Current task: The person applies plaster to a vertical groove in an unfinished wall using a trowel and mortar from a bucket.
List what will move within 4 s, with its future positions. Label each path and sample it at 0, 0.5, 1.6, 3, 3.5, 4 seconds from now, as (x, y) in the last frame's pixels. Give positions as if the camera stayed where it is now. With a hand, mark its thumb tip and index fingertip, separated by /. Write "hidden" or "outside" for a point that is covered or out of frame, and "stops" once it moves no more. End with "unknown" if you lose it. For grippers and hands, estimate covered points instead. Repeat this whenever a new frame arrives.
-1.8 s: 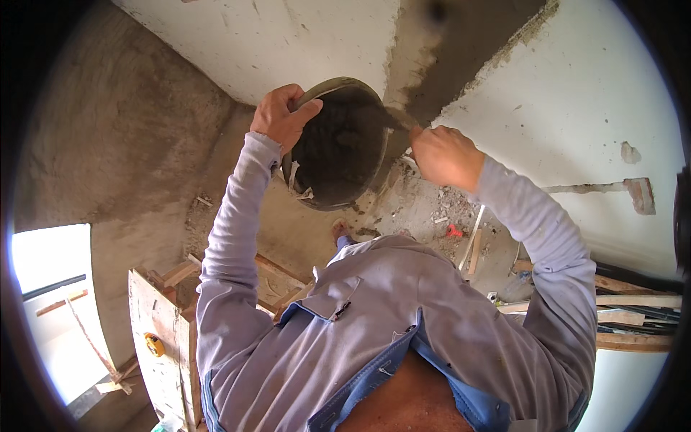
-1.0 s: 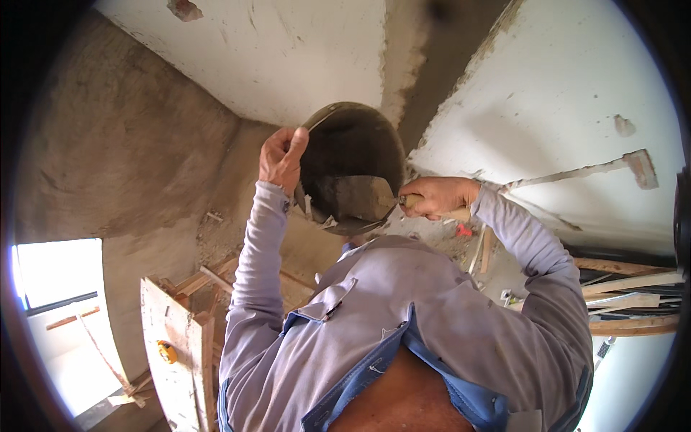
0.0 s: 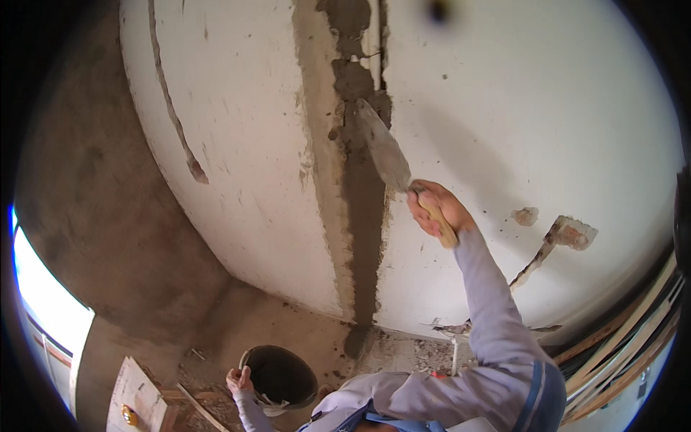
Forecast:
black mortar bucket: (279, 377) (279, 349) (273, 346) (265, 342) (269, 346) (271, 332)
trowel with wooden handle: (402, 181) (411, 84) (432, 114) (401, 83) (385, 150) (385, 184)
left hand: (246, 367)/(242, 377) (257, 337)/(250, 344) (251, 331)/(246, 336) (248, 326)/(242, 329) (249, 330)/(242, 335) (252, 315)/(243, 321)
right hand: (421, 185)/(417, 197) (435, 98)/(442, 88) (439, 140)/(458, 141) (399, 111)/(416, 116) (395, 172)/(407, 167) (380, 203)/(389, 209)

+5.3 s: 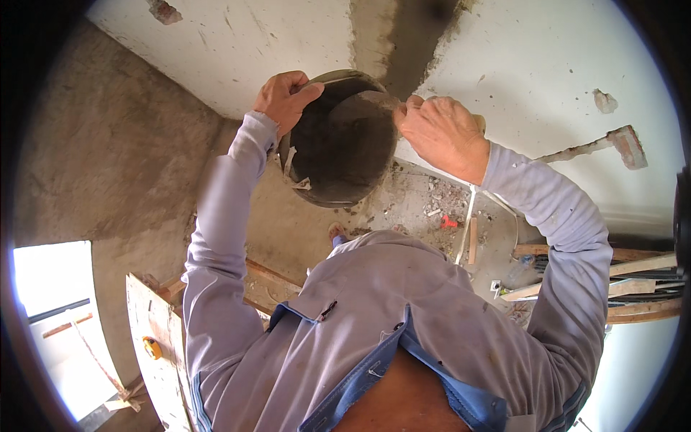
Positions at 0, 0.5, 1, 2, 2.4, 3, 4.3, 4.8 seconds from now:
black mortar bucket: (338, 138) (377, 166) (356, 164) (301, 208) (302, 185) (291, 184) (290, 165) (296, 134)
trowel with wooden handle: (389, 104) (389, 172) (403, 165) outside hidden hidden (458, 20) (362, 105)
left hand: (321, 86)/(296, 100) (379, 128)/(354, 126) (287, 138)/(294, 117) (262, 191)/(259, 209) (278, 163)/(269, 178) (270, 159)/(260, 165) (266, 144)/(259, 148) (279, 85)/(263, 102)
right hand: (420, 125)/(421, 120) (410, 184)/(412, 181) (444, 191)/(427, 168) (545, 24)/(529, 26) unknown

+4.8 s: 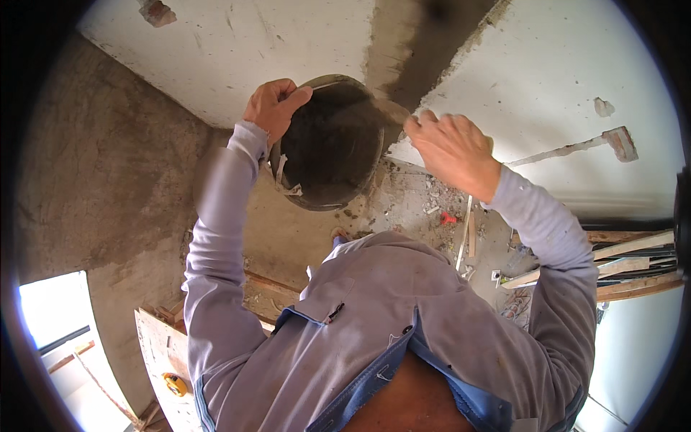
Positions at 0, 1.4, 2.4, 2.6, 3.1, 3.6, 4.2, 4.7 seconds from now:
black mortar bucket: (327, 143) (385, 181) (310, 215) (307, 227) (295, 198) (280, 197) (293, 185) (295, 180)
trowel with wooden handle: (397, 113) (421, 188) hidden hidden hidden hidden hidden hidden
left hand: (308, 90)/(287, 108) (351, 136)/(330, 156) (265, 209)/(265, 228) (262, 227)/(263, 244) (259, 190)/(253, 206) (248, 182)/(242, 191) (261, 171)/(253, 179) (265, 161)/(256, 173)
right hand: (429, 140)/(426, 126) (448, 209)/(442, 196) unknown

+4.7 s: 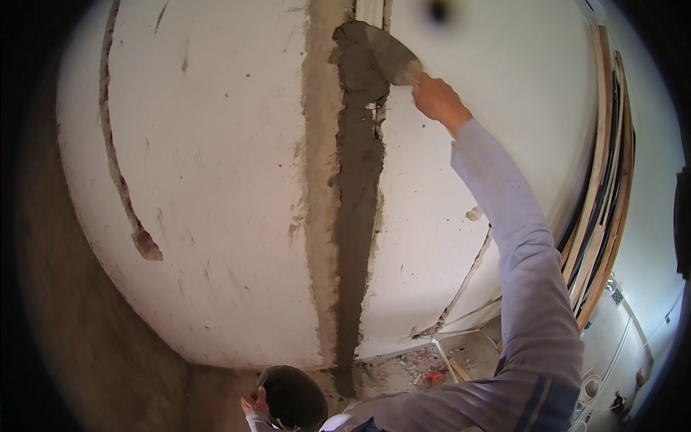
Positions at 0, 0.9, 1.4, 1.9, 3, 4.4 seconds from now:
black mortar bucket: (292, 397) (289, 407) (298, 396) (299, 402) (311, 369) (330, 390)
trowel with wooden handle: (409, 72) (394, 83) (386, 197) (371, 141) (332, 329) (435, 283)
left hand: (262, 387)/(256, 398) (262, 395)/(255, 405) (270, 385)/(261, 390) (274, 391)/(266, 399) (285, 337)/(272, 351) (294, 387)/(293, 404)
right hand: (419, 88)/(424, 85) (398, 94)/(404, 102) (393, 212)/(400, 209) (373, 161)/(381, 159) (361, 329)/(357, 325) (463, 268)/(449, 264)

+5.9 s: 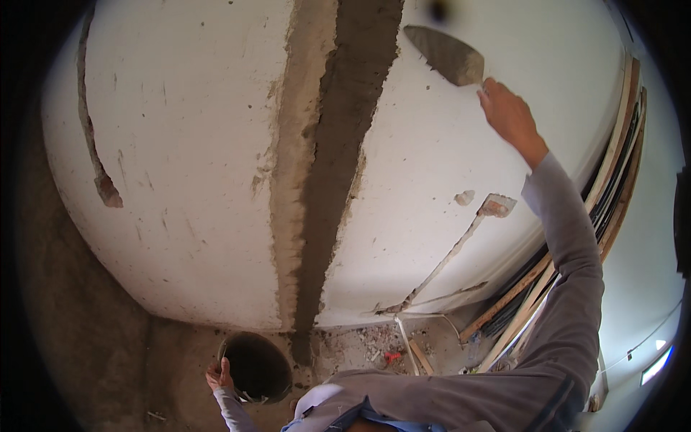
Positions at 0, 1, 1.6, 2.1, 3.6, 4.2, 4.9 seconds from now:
black mortar bucket: (256, 367) (263, 364) (250, 375) (247, 382) (247, 388) (265, 381) (234, 387)
trowel with wooden handle: (471, 73) (418, 57) (387, 181) (357, 129) (393, 162) (384, 70) (373, 174)
left hand: (224, 358)/(219, 372) (235, 354)/(226, 367) (222, 364)/(216, 374) (219, 374)/(212, 383) (218, 377)/(213, 390) (233, 378)/(231, 390) (207, 377)/(200, 387)
right hand: (478, 94)/(484, 89) (428, 68)/(429, 78) (392, 199)/(398, 202) (356, 143)/(362, 155) (410, 177)/(413, 174) (385, 84)/(390, 90) (373, 198)/(377, 201)

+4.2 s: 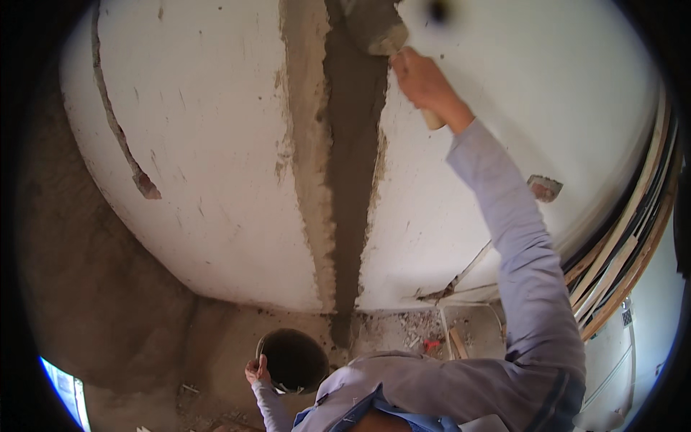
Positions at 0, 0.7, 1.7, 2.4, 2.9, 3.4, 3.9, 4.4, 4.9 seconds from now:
black mortar bucket: (293, 361) (261, 365) (324, 303) (352, 306) (322, 341) (294, 371) (276, 353) (281, 360) (278, 362)
trowel with wooden handle: (390, 43) (397, 154) (347, 265) (360, 320) (420, 246) (397, 160) (415, 106) (391, 150) (405, 49)
left hand: (262, 356)/(259, 368) (236, 354)/(229, 363) (291, 268)/(278, 284) (324, 296)/(303, 309) (285, 343)/(285, 358) (260, 365)/(259, 382) (245, 345)/(240, 362) (255, 350)/(249, 364) (252, 355)/(247, 370)
right hand: (392, 57)/(402, 63) (397, 179)/(403, 183) (376, 272)/(372, 267) (380, 329)/(369, 318) (439, 228)/(435, 233) (418, 186)/(421, 173) (439, 122)/(444, 111) (414, 167)/(420, 156) (424, 72)/(435, 66)

